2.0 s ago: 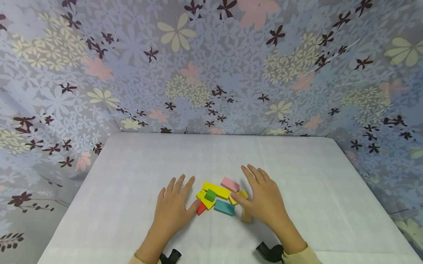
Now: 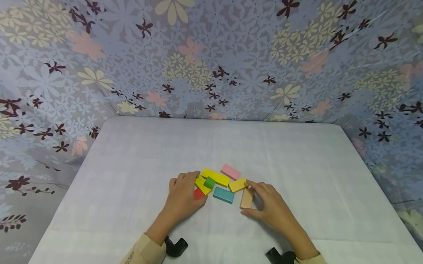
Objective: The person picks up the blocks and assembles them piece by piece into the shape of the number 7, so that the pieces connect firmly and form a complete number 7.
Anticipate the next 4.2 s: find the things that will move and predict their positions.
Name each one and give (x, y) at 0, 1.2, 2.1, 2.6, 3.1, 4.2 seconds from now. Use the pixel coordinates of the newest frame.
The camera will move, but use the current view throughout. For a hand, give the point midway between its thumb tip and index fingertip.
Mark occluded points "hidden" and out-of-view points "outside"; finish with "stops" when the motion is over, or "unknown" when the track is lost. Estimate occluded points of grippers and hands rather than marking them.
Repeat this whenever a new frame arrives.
plain wooden block: (247, 199) (249, 202) (251, 210) (252, 216) stops
short bright yellow block: (203, 186) (176, 176) (172, 176) (170, 175) (174, 172) (204, 167)
left hand: (209, 183) (182, 175) (180, 176) (178, 174) (183, 171) (213, 166)
right hand: (248, 196) (250, 202) (253, 210) (254, 215) stops

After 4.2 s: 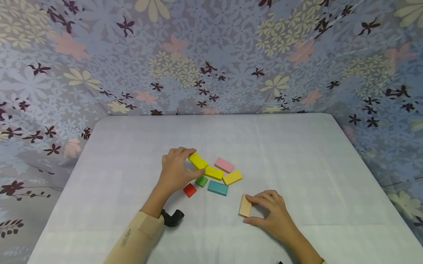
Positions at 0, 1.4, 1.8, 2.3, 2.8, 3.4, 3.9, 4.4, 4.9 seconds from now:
short bright yellow block: (198, 161) (247, 179) (248, 182) (249, 184) stops
left hand: (206, 160) (254, 178) (256, 182) (255, 184) (255, 185) (254, 183) (238, 170) (229, 162) (228, 163)
right hand: (249, 208) (250, 209) (250, 209) (251, 209) (252, 210) (251, 209) (253, 199) stops

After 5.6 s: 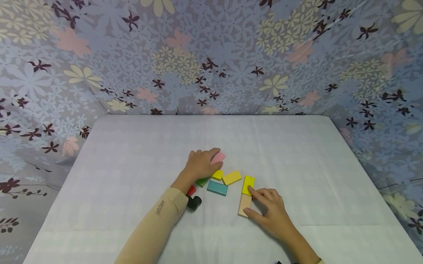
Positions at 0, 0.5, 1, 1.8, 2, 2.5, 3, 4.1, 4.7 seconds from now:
pink block: (219, 158) (218, 158) (218, 156) (233, 151) (242, 155) (251, 164) (251, 165) stops
left hand: (226, 156) (226, 157) (225, 156) (240, 154) (248, 157) (257, 167) (257, 168) (255, 165) (252, 162)

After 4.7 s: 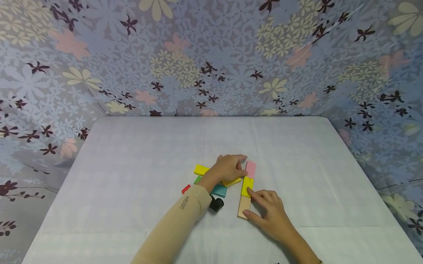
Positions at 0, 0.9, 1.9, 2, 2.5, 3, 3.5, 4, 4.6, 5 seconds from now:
long yellow block: (202, 171) (202, 171) (210, 170) (211, 169) (211, 161) (211, 164) (216, 159) (220, 156) (238, 143) (244, 141)
left hand: (252, 165) (225, 158) (214, 168) (214, 168) (215, 160) (216, 165) (221, 160) (225, 159) (242, 144) (248, 142)

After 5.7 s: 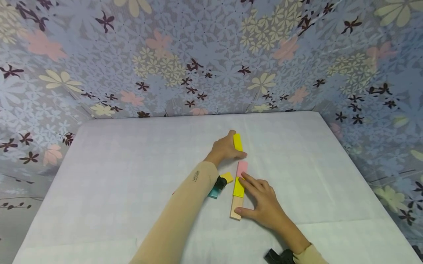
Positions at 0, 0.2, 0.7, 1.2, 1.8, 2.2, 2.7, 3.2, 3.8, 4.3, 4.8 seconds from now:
long yellow block: (238, 143) (240, 145) (241, 146) stops
small red block: (176, 192) (176, 192) (176, 192) (176, 192) (176, 192) (176, 192) (176, 192) (176, 192) (176, 192) (175, 182) (174, 173)
left hand: (245, 142) (247, 143) (245, 141) (249, 144) (246, 144) (237, 145) (224, 148) (204, 151) (185, 175) (182, 186) (183, 178)
right hand: (242, 193) (242, 193) (241, 192) (240, 191) (238, 190) (238, 190) (239, 184) (237, 177) stops

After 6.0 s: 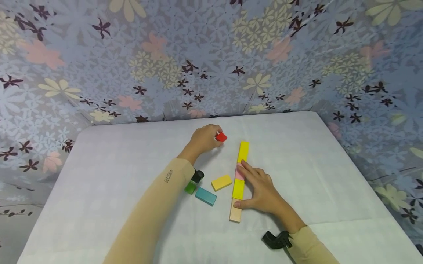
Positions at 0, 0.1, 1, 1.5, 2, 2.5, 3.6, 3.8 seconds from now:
small red block: (221, 137) (224, 135) (239, 137) (240, 138) (246, 139) stops
left hand: (227, 138) (230, 137) (243, 137) (244, 138) (248, 141) stops

